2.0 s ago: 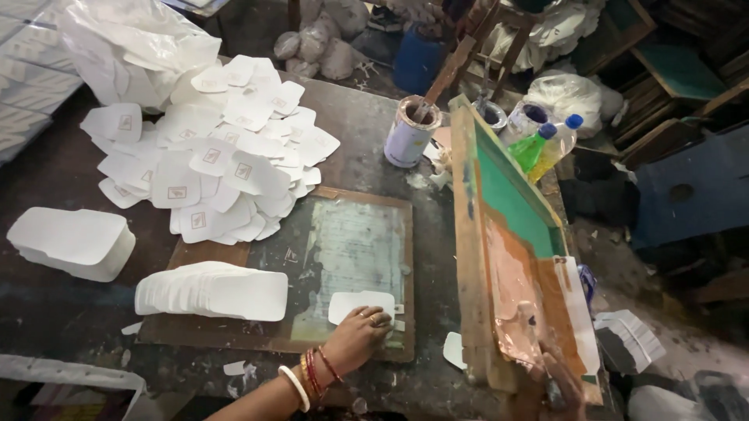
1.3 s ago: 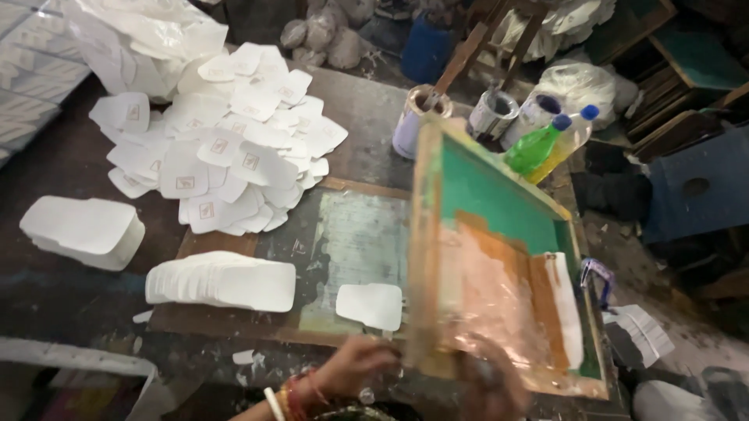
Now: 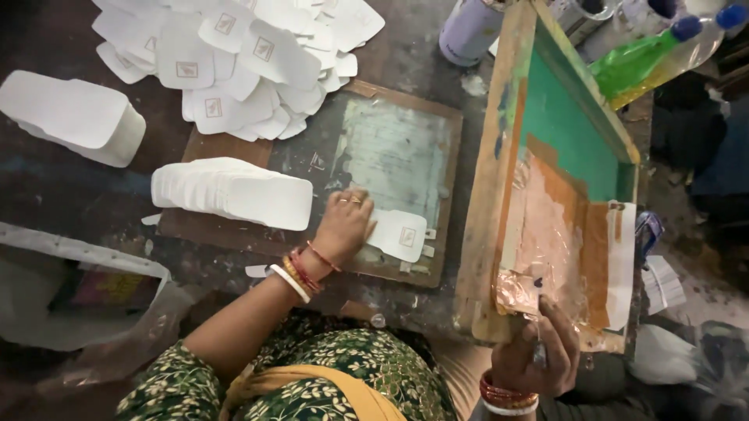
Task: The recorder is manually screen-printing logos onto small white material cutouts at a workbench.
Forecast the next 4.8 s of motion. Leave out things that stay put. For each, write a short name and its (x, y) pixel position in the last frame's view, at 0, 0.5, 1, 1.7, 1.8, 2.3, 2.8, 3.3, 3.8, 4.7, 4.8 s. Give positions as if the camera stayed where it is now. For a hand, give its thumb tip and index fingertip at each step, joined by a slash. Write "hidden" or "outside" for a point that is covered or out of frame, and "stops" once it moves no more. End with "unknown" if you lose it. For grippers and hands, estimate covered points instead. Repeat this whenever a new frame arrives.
wooden screen-printing frame with green mesh: (559, 187) (578, 183) (596, 179) (591, 190) (575, 187) (510, 213) (522, 200) (555, 187) (567, 174) (570, 181) (541, 186)
small ink-covered squeegee: (520, 295) (561, 299) (604, 303) (593, 304) (559, 295) (425, 201) (454, 275) (520, 292) (551, 295) (560, 291) (504, 279)
white material cutout: (272, 200) (272, 200) (367, 218) (395, 226) (382, 227) (382, 227) (382, 227) (353, 179) (234, 23) stops
white material cutout: hidden hidden (271, 197) (271, 197) (271, 197) (271, 197) (271, 197) (271, 197) (283, 193) (391, 230) (391, 230)
left hand: (375, 220)/(372, 202) (319, 215)/(317, 181) (392, 252)/(396, 239) (409, 267)/(420, 262) (414, 289)/(421, 286) (378, 296)/(355, 282) (399, 318)/(394, 292) (335, 163)/(327, 154) (321, 216)/(322, 207) (411, 278)/(422, 275) (415, 308)/(423, 300)

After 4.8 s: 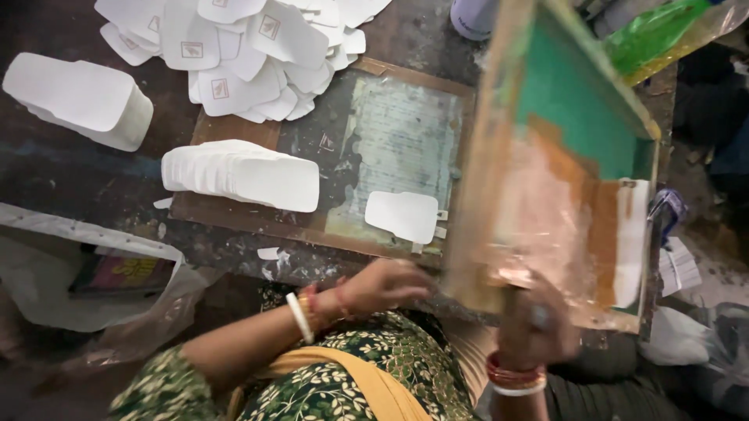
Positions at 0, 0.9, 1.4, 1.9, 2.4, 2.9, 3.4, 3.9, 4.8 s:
wooden screen-printing frame with green mesh: (556, 170) (530, 189) (573, 165) (593, 157) (596, 169) (597, 169) (521, 199) (518, 196) (565, 163)
small ink-covered squeegee: (515, 267) (455, 270) (540, 284) (584, 285) (594, 292) (570, 285) (478, 249) (429, 186) (530, 275)
white material cutout: (401, 215) (401, 215) (398, 191) outside stops
white material cutout: (279, 182) (279, 182) (279, 182) (277, 186) (400, 200) (388, 213) (388, 213) (388, 213) (382, 195)
left hand: (423, 296)/(431, 288) (409, 310)/(388, 291) (383, 178)/(385, 173) (312, 218)/(314, 205) (416, 237)/(429, 223) (421, 263)/(434, 258) (389, 280)/(362, 266) (390, 289)/(361, 273) (365, 177)/(359, 174)
right hand: (528, 295)/(532, 282) (454, 281)/(459, 272) (551, 312)/(567, 303) (595, 322)/(607, 323) (612, 338)/(627, 327) (591, 317)/(602, 316) (471, 245)/(480, 249) (429, 212)/(425, 201) (544, 302)/(555, 294)

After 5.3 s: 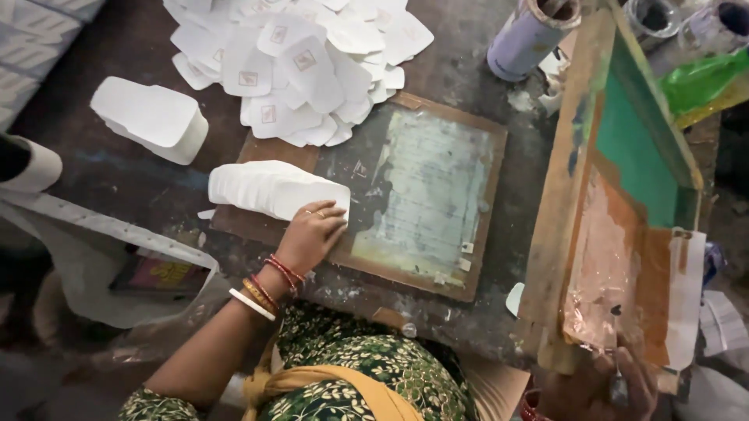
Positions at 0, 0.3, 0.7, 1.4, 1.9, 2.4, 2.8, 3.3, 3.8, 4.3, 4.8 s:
wooden screen-printing frame with green mesh: (612, 199) (623, 204) (630, 208) (544, 232) (547, 233) (571, 211) (602, 205) (615, 211) (612, 209) (542, 228) (542, 229)
small ink-covered squeegee: (592, 324) (611, 326) (622, 330) (456, 218) (447, 286) (514, 304) (575, 326) (610, 332) (609, 325) (452, 216) (439, 281)
white material cutout: (311, 200) (400, 230) (428, 238) (401, 238) (401, 238) (429, 246) (278, 44) stops
white material cutout: hidden (308, 204) (308, 204) (308, 204) (308, 204) (308, 204) (307, 201) (421, 224) (422, 239) (399, 235) (399, 235)
left hand: (343, 232)/(344, 218) (417, 266)/(429, 252) (440, 278)/(455, 266) (405, 310)/(382, 290) (408, 317)/(395, 297) (408, 228)/(405, 227) (343, 233)/(344, 210) (434, 264)/(449, 250) (437, 279)/(450, 272) (404, 309)/(382, 291) (404, 315)/(386, 297)
right hand: (604, 362)/(618, 359) (624, 371)/(642, 370) (636, 371)/(652, 369) (455, 248)/(450, 235) (447, 316)/(445, 296) (525, 334)/(536, 324) (578, 355)/(594, 351) (621, 372)/(640, 370) (623, 367)/(639, 364) (451, 254)/(452, 244) (439, 320)/(430, 295)

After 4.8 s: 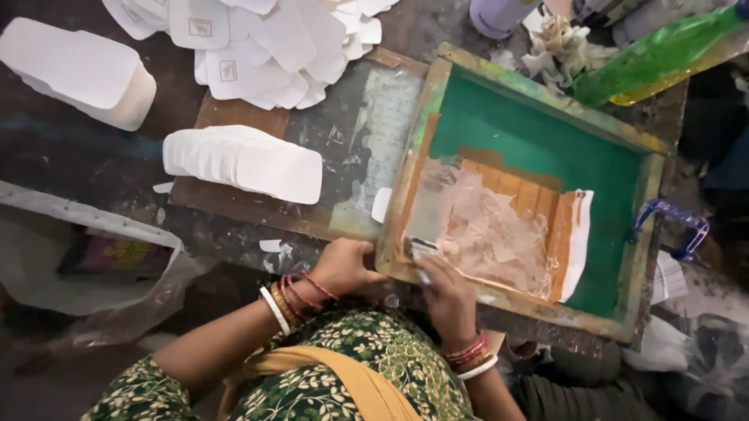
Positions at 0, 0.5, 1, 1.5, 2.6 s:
wooden screen-printing frame with green mesh: (527, 193) (582, 169) (609, 168) (609, 163) (633, 184)
small ink-covered squeegee: (423, 248) (543, 280) (583, 294) (590, 288) (585, 294)
white material cutout: (382, 205) (417, 211) (355, 29) (278, 24) (278, 24)
white material cutout: (281, 171) (281, 171) (281, 171) (331, 195) (409, 213)
left hand: (387, 283)/(367, 265) (387, 203)/(384, 189) (326, 90)/(313, 76) (359, 223)/(355, 220) (452, 249)/(471, 228)
right hand: (422, 286)/(413, 262) (553, 305)/(564, 299) (591, 327)/(608, 324) (558, 303)/(591, 319) (564, 330)/(603, 326)

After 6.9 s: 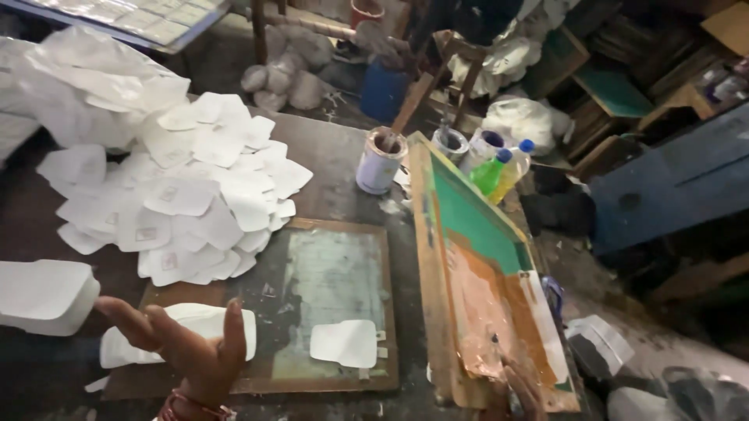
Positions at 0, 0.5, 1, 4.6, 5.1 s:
wooden screen-printing frame with green mesh: hidden hidden (490, 274) (525, 251) hidden
small ink-covered squeegee: hidden hidden (489, 363) (587, 340) hidden
left hand: (232, 305)/(146, 303) (233, 315)/(165, 296) (249, 313)/(189, 292) (345, 386)/(347, 358) (357, 376)/(368, 363)

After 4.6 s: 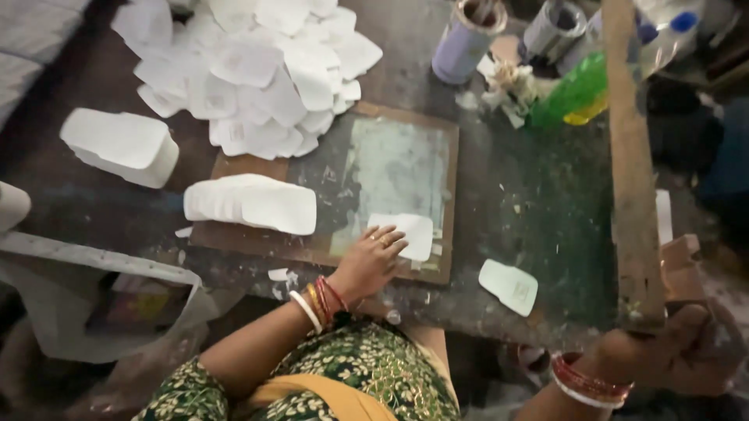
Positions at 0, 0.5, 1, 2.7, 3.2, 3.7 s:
wooden screen-printing frame with green mesh: (638, 164) hidden hidden (546, 171) (559, 171) (573, 170)
small ink-covered squeegee: (681, 269) hidden hidden (547, 274) (569, 272) (593, 270)
white material cutout: (400, 235) (394, 232) (411, 230) (400, 234) (236, 52) (236, 52)
white material cutout: (280, 207) (280, 207) (280, 207) (280, 207) (280, 207) (356, 231)
left hand: (403, 268)/(407, 244) (412, 261)/(423, 252) (420, 281)/(427, 269) (391, 228)/(380, 208) (327, 195)/(315, 169) (382, 264)/(388, 248)

